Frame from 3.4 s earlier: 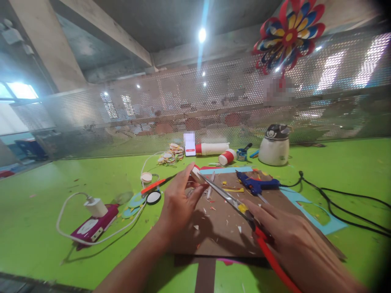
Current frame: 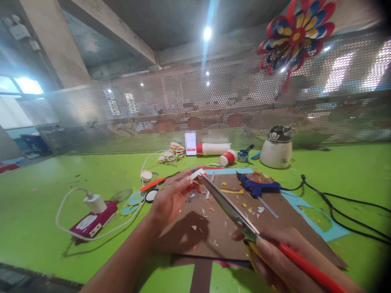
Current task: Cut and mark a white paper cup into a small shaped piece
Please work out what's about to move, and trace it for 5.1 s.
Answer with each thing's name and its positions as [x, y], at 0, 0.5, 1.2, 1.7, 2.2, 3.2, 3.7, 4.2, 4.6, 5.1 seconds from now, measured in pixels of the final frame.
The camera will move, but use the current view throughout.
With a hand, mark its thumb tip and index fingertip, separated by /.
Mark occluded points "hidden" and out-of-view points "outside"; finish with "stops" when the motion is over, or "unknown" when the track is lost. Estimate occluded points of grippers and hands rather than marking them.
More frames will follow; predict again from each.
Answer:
white paper cup base: [197, 175] [197, 175] [197, 176] [194, 172] [191, 172] [193, 173] [198, 176] [209, 183] [217, 178] [212, 186]
red and yellow scissors: hidden hidden [256, 237] [254, 240] [259, 216] [255, 227] [271, 242] stops
left hand: [190, 179]/[202, 169] [190, 179]/[201, 170] [192, 179]/[202, 172] [190, 175]/[197, 167] [184, 171]/[197, 168] [193, 183]/[193, 166] [204, 189]/[198, 168] [214, 195]/[207, 175] [214, 196]/[213, 173] [202, 182]/[212, 172]

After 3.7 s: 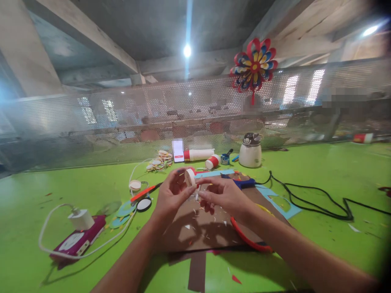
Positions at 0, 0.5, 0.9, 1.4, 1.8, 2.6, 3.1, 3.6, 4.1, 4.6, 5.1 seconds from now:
white paper cup base: [190, 177] [199, 183] [206, 178] [201, 186] [199, 187] [196, 189] [196, 189] [196, 190] [196, 190] [194, 189] [196, 182]
left hand: [196, 188]/[189, 171] [204, 192]/[197, 176] [204, 194]/[202, 175] [194, 183]/[201, 174] [191, 184]/[198, 176] [188, 184]/[197, 176] [189, 183]/[199, 178] [190, 184]/[199, 181] [190, 184]/[200, 181] [188, 185]/[195, 179] [191, 179]/[197, 173]
right hand: [197, 193]/[193, 187] [205, 194]/[204, 195] [213, 191]/[209, 194] [214, 197]/[209, 202] [213, 199]/[203, 198] [207, 190]/[199, 187] [206, 196]/[198, 186] [205, 198]/[197, 186] [203, 198]/[197, 185] [201, 196]/[198, 190] [203, 191]/[200, 189]

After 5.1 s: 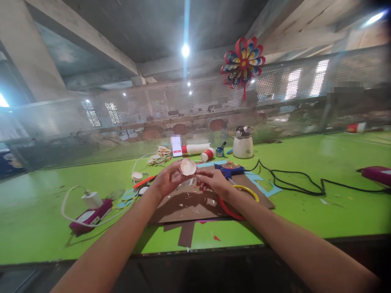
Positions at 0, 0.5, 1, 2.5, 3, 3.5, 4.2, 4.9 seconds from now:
white paper cup base: [188, 168] [191, 174] [195, 175] [194, 174] [193, 176] [194, 175] [196, 174] [195, 180]
left hand: [182, 164]/[188, 159] [188, 169]/[196, 168] [190, 170]/[196, 171] [189, 170]/[194, 170] [190, 168]/[193, 170] [188, 165]/[195, 170] [192, 173]/[195, 172] [192, 171]/[197, 174]
right hand: [194, 176]/[192, 175] [196, 173]/[194, 172] [197, 172]/[196, 172] [200, 171]/[197, 172] [200, 171]/[197, 173] [200, 171]/[197, 172] [201, 169]/[198, 169] [199, 172]/[197, 172]

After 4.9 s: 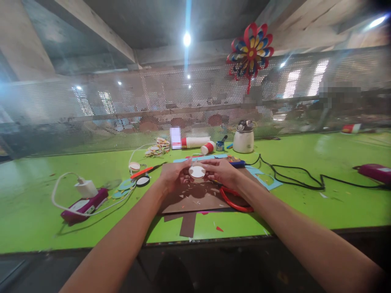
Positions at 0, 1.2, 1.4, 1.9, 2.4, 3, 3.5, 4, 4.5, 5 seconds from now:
white paper cup base: [197, 171] [202, 160] [207, 155] [210, 154] [209, 156] [236, 138] [232, 140] [228, 142] [208, 153] [201, 159]
left hand: [194, 161]/[199, 165] [197, 165]/[200, 161] [205, 178]/[206, 171] [217, 198]/[215, 199] [219, 201]/[218, 199] [221, 208]/[223, 206] [216, 187]/[223, 187] [165, 145]/[164, 145] [186, 159]/[186, 151] [202, 167]/[200, 153]
right hand: [201, 163]/[198, 164] [206, 162]/[205, 160] [211, 156]/[211, 155] [215, 152]/[214, 153] [214, 153]/[213, 155] [238, 137]/[239, 137] [238, 138]/[237, 138] [233, 140]/[233, 140] [214, 151]/[211, 151] [203, 161]/[199, 160]

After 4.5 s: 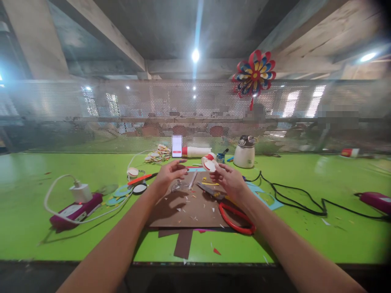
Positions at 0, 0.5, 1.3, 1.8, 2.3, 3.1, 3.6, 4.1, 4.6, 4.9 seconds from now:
white paper cup base: [209, 165] [203, 172] [197, 177] [196, 178] [196, 173] [190, 172] [196, 176] [198, 184] stops
left hand: [188, 171]/[188, 162] [203, 180]/[201, 166] [201, 183]/[198, 164] [200, 182]/[198, 170] [198, 177]/[198, 169] [187, 169]/[193, 162] [196, 180]/[199, 172] [204, 189]/[201, 187] [204, 189]/[203, 177] [203, 191]/[203, 176]
right hand: [216, 164]/[212, 164] [204, 174]/[200, 172] [204, 177]/[202, 181] [203, 177]/[202, 180] [205, 173]/[203, 176] [202, 178]/[201, 182] [205, 174]/[203, 176] [204, 178]/[203, 178] [202, 178]/[200, 180] [201, 180]/[200, 183]

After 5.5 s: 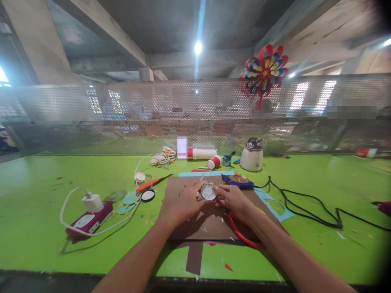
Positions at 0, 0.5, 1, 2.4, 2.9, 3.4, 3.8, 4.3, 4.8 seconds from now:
white paper cup base: [208, 192] [208, 192] [207, 193] [201, 188] [202, 192] [200, 192] [201, 195] [203, 189] [202, 192]
right hand: [211, 188]/[208, 190] [211, 187]/[209, 190] [211, 187]/[209, 190] [206, 184]/[208, 193] [207, 188]/[207, 195] [206, 188]/[206, 197] [206, 191]/[206, 199] [207, 188]/[206, 193] [206, 189]/[205, 195]

